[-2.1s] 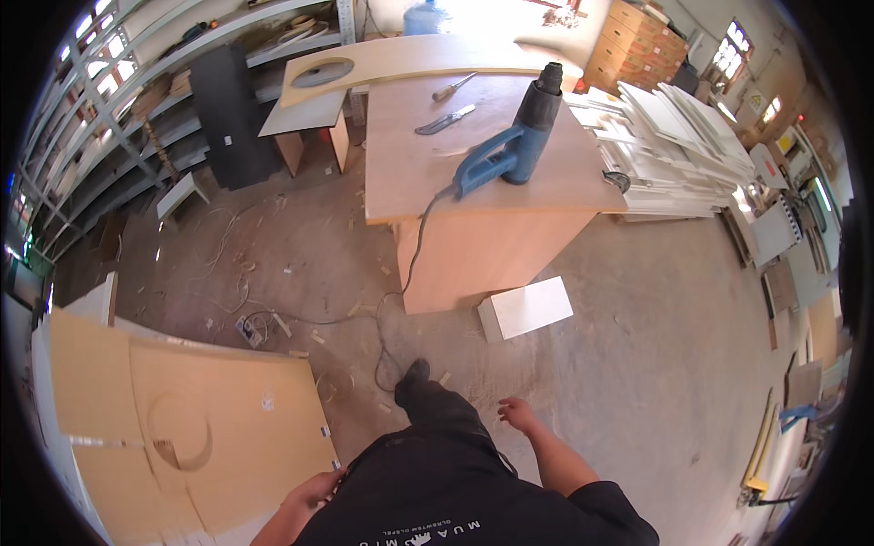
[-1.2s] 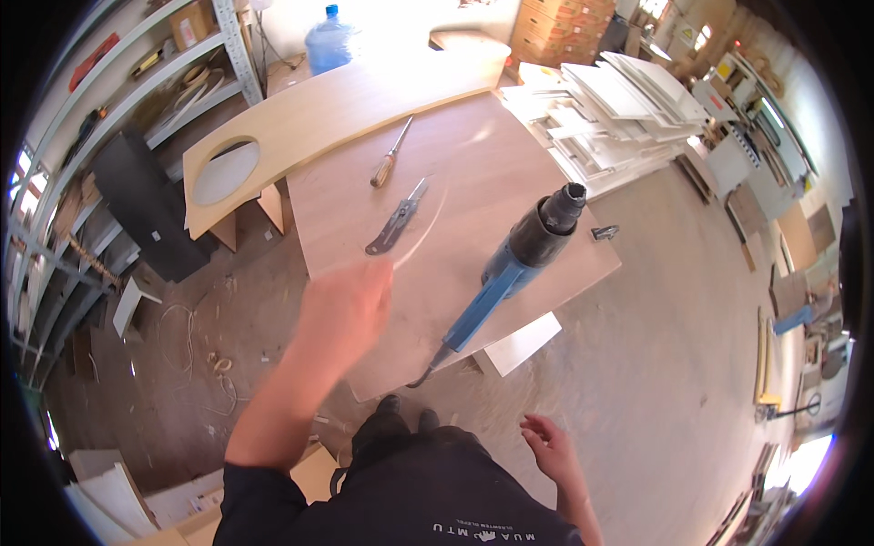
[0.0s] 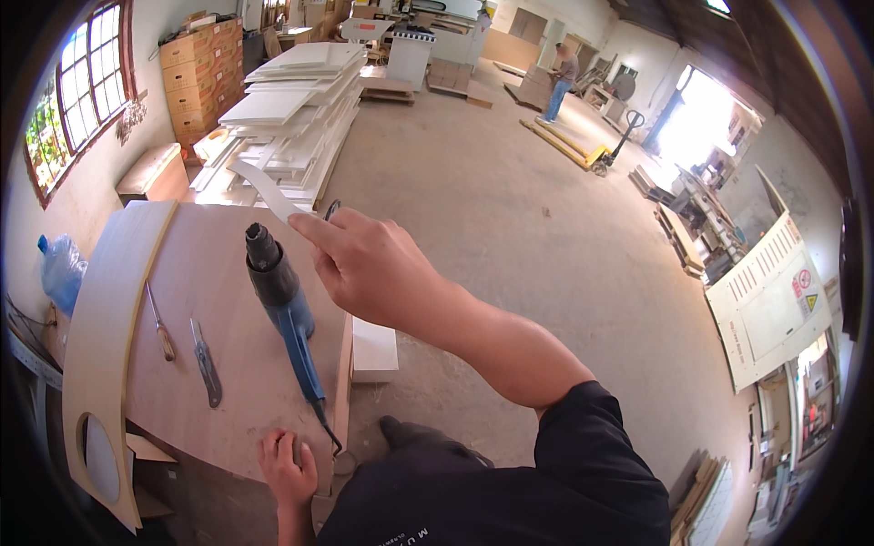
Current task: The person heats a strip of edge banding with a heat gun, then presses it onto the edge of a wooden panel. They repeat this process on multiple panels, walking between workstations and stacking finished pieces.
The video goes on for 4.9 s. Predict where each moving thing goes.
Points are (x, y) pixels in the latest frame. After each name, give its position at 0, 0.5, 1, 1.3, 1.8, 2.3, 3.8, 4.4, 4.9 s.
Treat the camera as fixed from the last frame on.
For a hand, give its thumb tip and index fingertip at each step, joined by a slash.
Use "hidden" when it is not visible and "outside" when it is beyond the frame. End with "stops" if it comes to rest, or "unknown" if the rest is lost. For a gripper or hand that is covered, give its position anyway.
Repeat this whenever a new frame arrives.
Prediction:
white edge banding strip: (283, 206) (290, 202) (301, 226) (306, 220) (312, 217) (310, 220) (278, 217) (271, 208) (268, 213)
right hand: (324, 257)/(303, 226) (338, 242)/(316, 221) (346, 251)/(321, 237) (345, 247)/(326, 228) (345, 245)/(337, 230) (347, 249)/(339, 234) (322, 232)/(309, 213) (308, 226)/(297, 206) (303, 235)/(294, 216)

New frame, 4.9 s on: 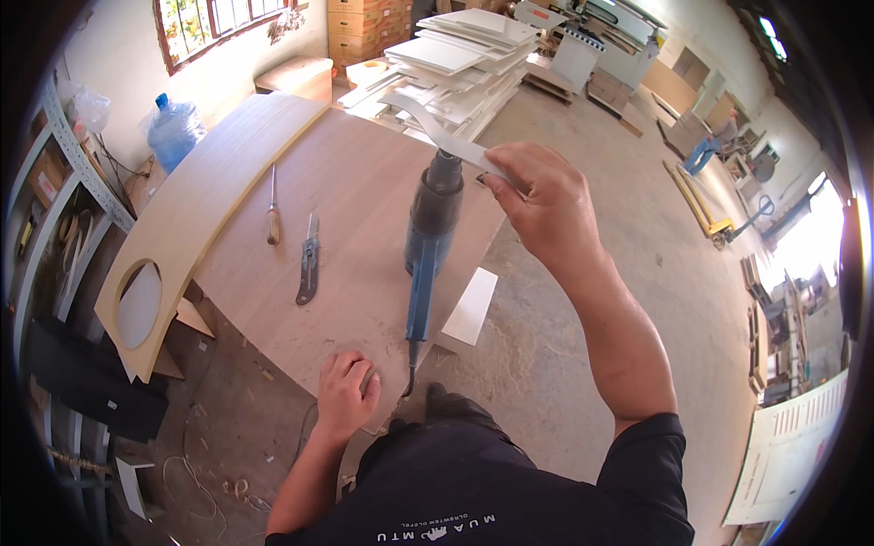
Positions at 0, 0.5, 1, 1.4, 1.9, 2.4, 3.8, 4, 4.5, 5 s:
white edge banding strip: (457, 146) (463, 145) (470, 146) (486, 164) (520, 179) (581, 397) outside outside outside outside
right hand: (495, 180)/(494, 159) (503, 179)/(504, 155) (512, 182)/(514, 158) (506, 189)/(506, 176) (549, 224)/(556, 202) (587, 402)/(580, 397) outside outside outside outside

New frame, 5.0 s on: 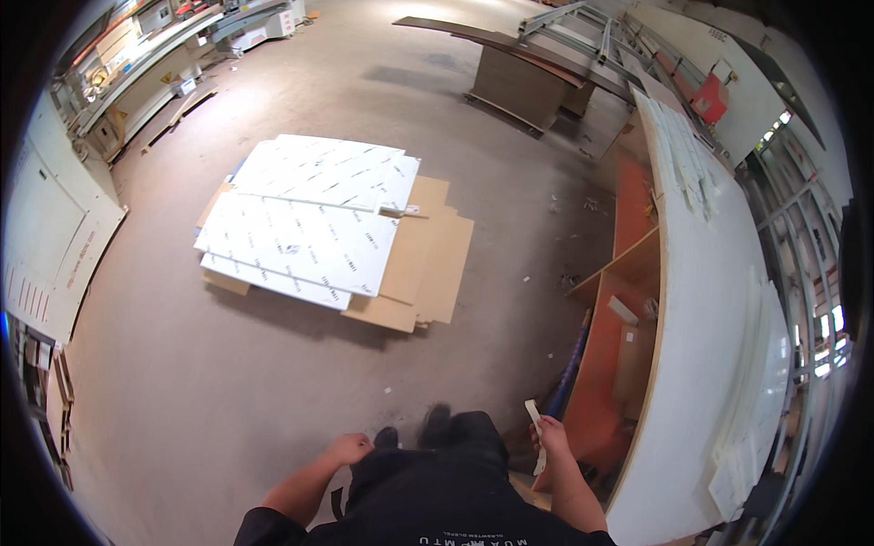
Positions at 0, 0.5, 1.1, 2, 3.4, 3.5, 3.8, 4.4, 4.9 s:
white edge banding strip: (537, 423) (586, 298) (581, 186) (450, 65) (401, 16) stops
left hand: (371, 445)/(366, 443) (438, 297)/(437, 305) (449, 173)/(447, 180) (389, 109)/(389, 116) (380, 17)/(378, 20) (387, 17)/(385, 20) (405, 23)/(405, 27) stops
right hand: (538, 421)/(531, 420) (587, 291)/(580, 295) (580, 181)/(576, 184) (451, 62)/(449, 67) (396, 14)/(397, 16) stops

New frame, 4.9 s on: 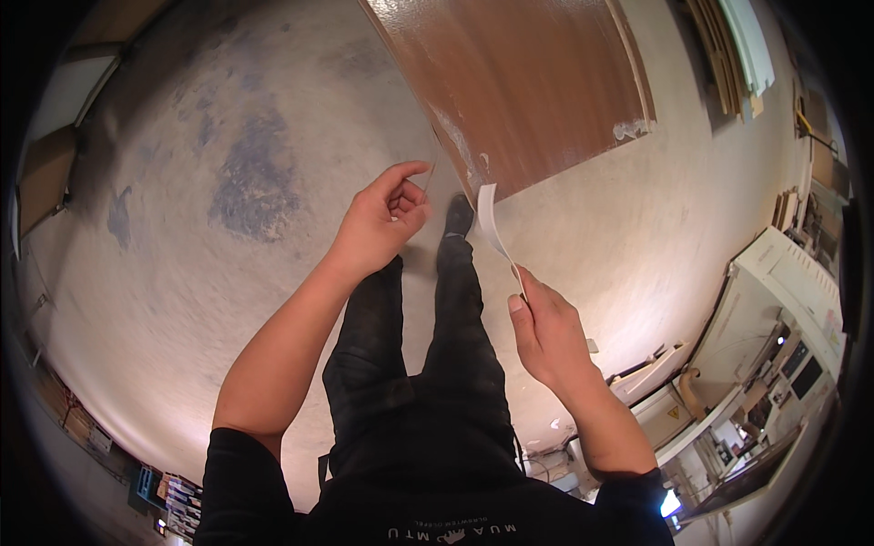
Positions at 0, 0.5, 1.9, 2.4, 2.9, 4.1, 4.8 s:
white edge banding strip: (508, 257) (470, 252) (469, 218) (468, 216) (467, 213) (464, 216) (455, 210)
thin brown edge banding strip: (426, 184) (418, 187) (419, 167) (412, 180) stops
left hand: (425, 209)/(425, 170) (413, 210)/(415, 165) (390, 204)/(410, 186) (395, 204)/(407, 157) (415, 182)/(421, 171) (435, 159)/(424, 167) (430, 146)/(420, 146)
right hand: (513, 303)/(519, 268) (487, 291)/(494, 253) (479, 265)/(494, 230) (472, 261)/(488, 228) (468, 255)/(486, 222) (459, 256)/(481, 222) (454, 249)/(463, 223)

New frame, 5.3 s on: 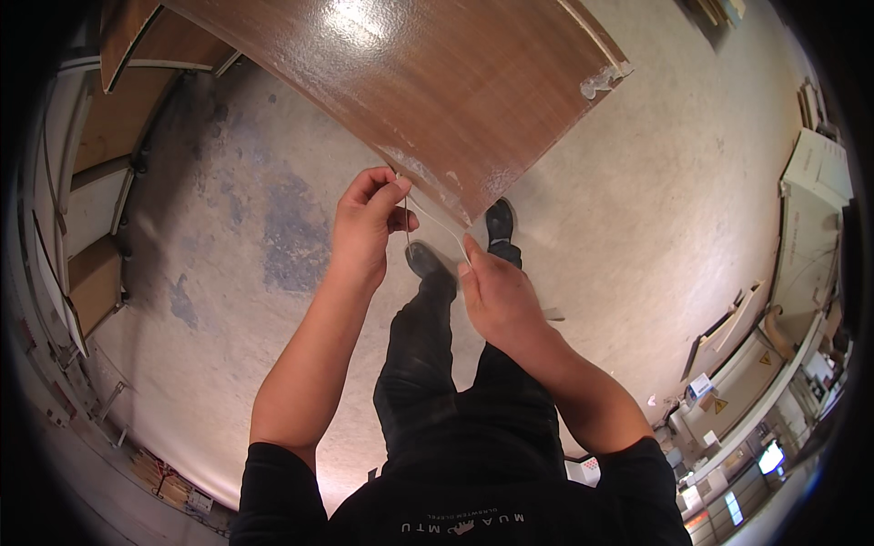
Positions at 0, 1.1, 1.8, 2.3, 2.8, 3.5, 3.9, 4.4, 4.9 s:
white edge banding strip: (452, 227) (447, 221) (445, 217) (443, 227) (446, 231) (447, 244) (449, 247) (451, 231) (465, 220)
thin brown edge banding strip: (407, 213) (392, 213) (383, 212) (380, 213) (380, 216) (387, 214) (391, 213) (379, 210) (382, 203)
left hand: (403, 179)/(398, 181) (397, 178)/(388, 185) (379, 169)/(385, 180) (375, 170)/(388, 181) (387, 174)/(400, 184) (382, 165)/(397, 185) (386, 164)/(393, 168) (378, 176)/(387, 168) (376, 193)/(390, 165)
right hand: (465, 267)/(470, 240) (460, 255)/(457, 242) (461, 252)/(463, 233) (457, 267)/(461, 233) (452, 270)/(456, 233) (443, 287)/(442, 259) (445, 293)/(444, 259) (442, 286)/(439, 256) (445, 280)/(437, 245)

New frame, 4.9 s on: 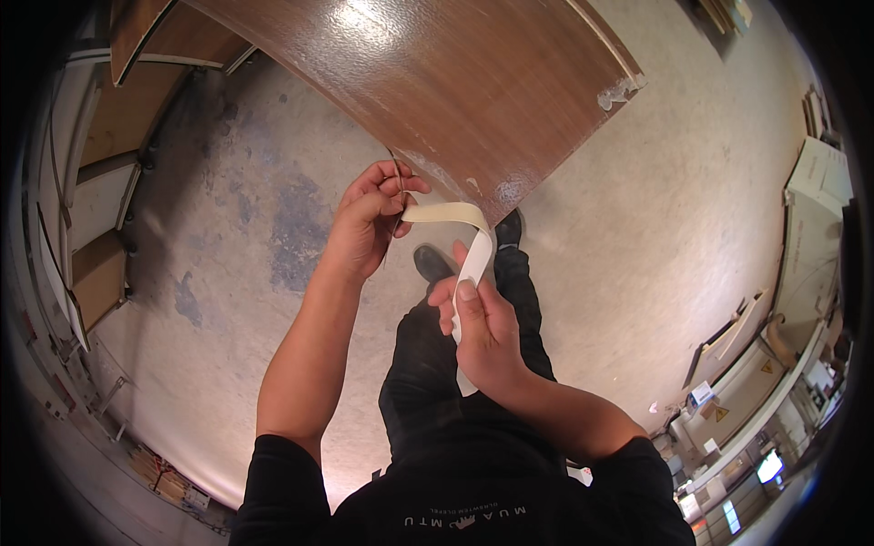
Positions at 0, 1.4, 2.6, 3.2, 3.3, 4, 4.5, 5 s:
white edge banding strip: (482, 227) (440, 234) (455, 220) (450, 215) (450, 215) (447, 214) (449, 214) (461, 221)
thin brown edge banding strip: (400, 207) (399, 216) (397, 218) (398, 213) (403, 212) (410, 209) (419, 200) hidden
left hand: (395, 197)/(408, 169) (402, 182)/(387, 167) (404, 176)/(388, 176) (403, 169)/(385, 171) (401, 167)/(383, 170) (397, 163)/(378, 172) (398, 165)/(375, 177) (421, 168)/(413, 168)
right hand: (463, 285)/(453, 250) (449, 267)/(461, 227) (461, 259)/(469, 225) (456, 255)/(463, 223) (455, 256)/(461, 225) (451, 254)/(458, 224) (456, 257)/(452, 230) (474, 257)/(471, 230)

